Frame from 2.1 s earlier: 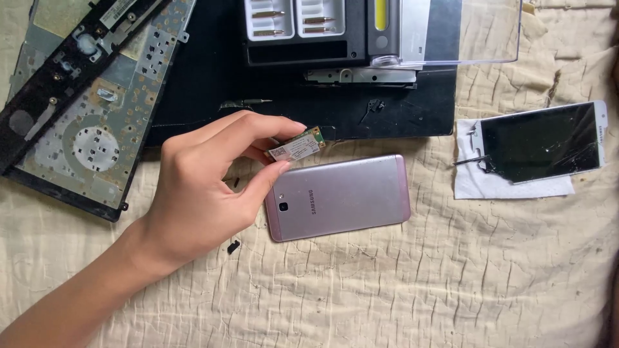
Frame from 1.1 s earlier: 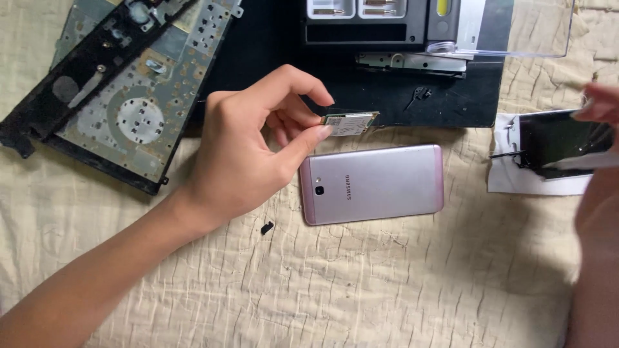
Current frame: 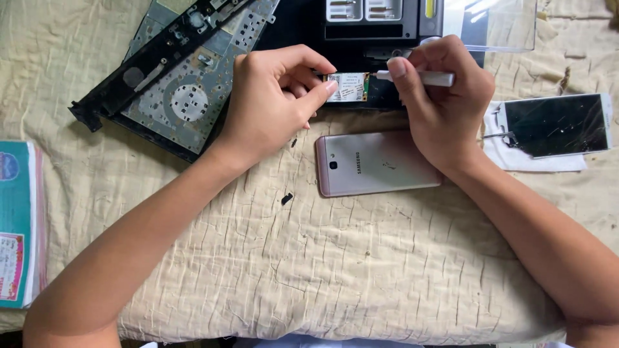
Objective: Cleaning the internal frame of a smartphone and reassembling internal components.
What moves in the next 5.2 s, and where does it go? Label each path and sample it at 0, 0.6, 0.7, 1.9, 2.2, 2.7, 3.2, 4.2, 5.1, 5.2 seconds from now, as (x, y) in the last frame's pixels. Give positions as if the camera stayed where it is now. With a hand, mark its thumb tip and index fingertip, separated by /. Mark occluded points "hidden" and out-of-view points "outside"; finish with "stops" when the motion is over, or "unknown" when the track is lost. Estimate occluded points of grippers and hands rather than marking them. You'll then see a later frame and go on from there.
small wireless circuit card: (347, 87) (347, 77) (345, 74) (350, 77) (351, 77) (347, 72) (349, 71) (349, 72) (345, 75) (346, 76)
white precision screwdriver: (414, 77) (410, 82) (406, 87) (392, 87) (394, 87) (394, 83) (401, 66) (408, 68) (407, 89) (405, 80)
left hand: (338, 85)/(336, 79) (336, 81)/(333, 78) (331, 78)/(330, 79) (338, 93)/(329, 96) (339, 93)/(329, 98) (337, 92)/(327, 98) (337, 93)/(327, 98) (340, 94)/(330, 76) (337, 98)/(329, 69) (337, 98)/(331, 69)
right hand: (395, 60)/(414, 72) (390, 74)/(412, 74) (387, 80)/(405, 77) (396, 77)/(391, 85) (387, 79)/(393, 74) (380, 78)/(389, 77) (396, 72)/(390, 60) (399, 69)/(406, 53) (407, 80)/(428, 70) (393, 82)/(419, 67)

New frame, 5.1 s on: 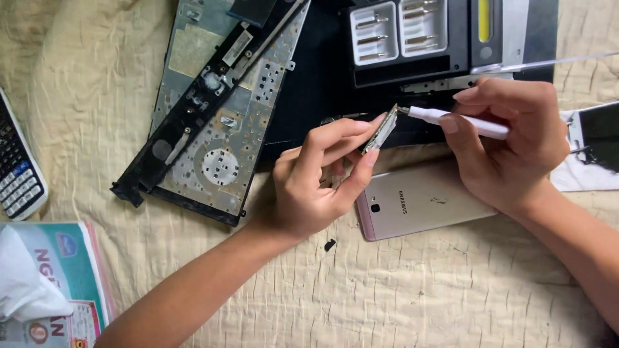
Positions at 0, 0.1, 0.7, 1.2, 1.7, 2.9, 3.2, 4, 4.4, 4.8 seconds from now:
small wireless circuit card: (382, 130) (385, 134) (393, 171) (423, 199) (430, 220) (431, 241) (435, 220) (426, 216) (388, 203) (396, 194)
white precision screwdriver: (455, 122) (453, 118) (447, 148) (489, 171) (483, 181) (487, 201) (492, 191) (489, 188) (560, 144) (496, 193)
left hand: (374, 154)/(363, 128) (375, 157)/(365, 129) (380, 173)/(383, 154) (409, 206)/(403, 198) (429, 240)/(432, 188) (440, 245)/(428, 220) (425, 219)/(430, 193) (428, 242)/(417, 168) (393, 212)/(385, 180) (404, 248)/(412, 185)
right hand: (454, 112)/(482, 99) (438, 120)/(471, 102) (457, 151)/(448, 126) (498, 166)/(488, 154) (474, 186)/(479, 170) (503, 193)/(496, 189) (505, 194)/(495, 179) (493, 189)/(491, 180) (531, 136)/(551, 164) (453, 211)/(463, 183)

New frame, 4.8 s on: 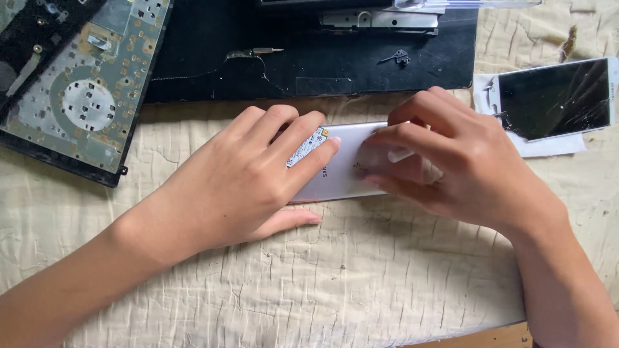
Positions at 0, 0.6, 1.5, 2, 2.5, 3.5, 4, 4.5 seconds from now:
small wireless circuit card: (304, 147) (301, 158) hidden hidden (245, 108) stops
pink Samsung phone body: (350, 162) (353, 158) (355, 151) (362, 182) (358, 187) (335, 159) (330, 166) (326, 168)
white precision screwdriver: (411, 152) (438, 153) (492, 156) (476, 184) (466, 188) (453, 121) (443, 135) (468, 140)
gray LCD panel: hidden hidden (360, 166) (358, 205) (359, 214) (344, 174) (341, 170) (348, 171)
left hand: (321, 219)/(325, 141) (320, 196)/(313, 160) (300, 162)/(320, 139) (313, 201)/(318, 185) (313, 199)/(293, 219) (291, 160)/(284, 178) (284, 153)/(276, 178) (284, 151)/(278, 179)
right hand: (369, 174)/(380, 141) (372, 190)/(375, 151) (408, 148)/(422, 135) (400, 205)/(411, 179) (393, 213)/(405, 185) (410, 130)/(394, 120) (407, 133)/(390, 128) (447, 106)/(427, 138)

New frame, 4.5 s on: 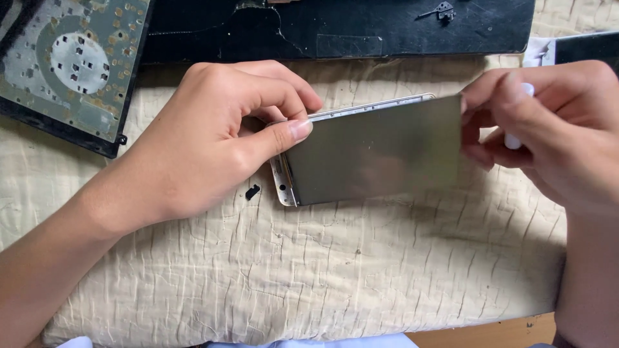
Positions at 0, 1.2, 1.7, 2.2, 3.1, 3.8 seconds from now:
pink Samsung phone body: (352, 147) (345, 160) (334, 133) stops
white precision screwdriver: (517, 118) (495, 117) (518, 128) (523, 131) (401, 166) (338, 73)
gray LCD panel: (373, 151) (370, 136) (375, 129) (356, 133) (204, 193) (179, 202)
left hand: (303, 125)/(295, 157) (313, 202)/(319, 124) (301, 197)/(322, 102) (290, 195)/(315, 72) (275, 191)/(247, 101) (276, 184)/(247, 92)
right hand: (498, 77)/(465, 115) (436, 94)/(416, 76) (473, 106)/(453, 47) (486, 84)/(434, 102) (363, 166)/(375, 150) (292, 144)/(309, 131)

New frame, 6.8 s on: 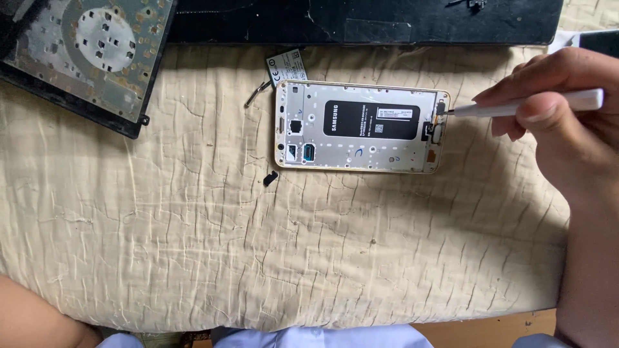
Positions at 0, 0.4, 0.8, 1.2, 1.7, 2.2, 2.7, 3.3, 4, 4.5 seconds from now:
white precision screwdriver: (524, 105) (498, 105) (477, 133) (481, 126) (470, 131) (504, 141) (489, 140) (500, 127) (511, 120) (534, 110)
right hand: (536, 101)/(491, 95) (502, 87)/(480, 102) (475, 130)/(451, 138) (466, 120)/(457, 128) (456, 131)/(450, 134) (459, 150)/(486, 138) (449, 146)/(473, 137) (465, 137)/(485, 129) (474, 120)/(504, 111) (506, 103)/(543, 94)

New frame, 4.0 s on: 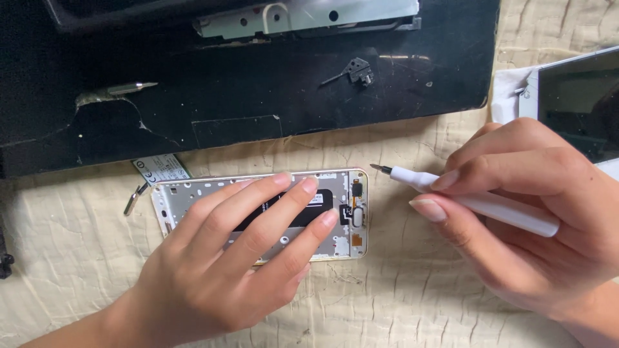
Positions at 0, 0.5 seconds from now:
white precision screwdriver: (464, 198) (497, 180)
left hand: (304, 232)/(329, 215) (318, 246)/(312, 202)
right hand: (419, 194)/(454, 186) (460, 168)/(508, 158)

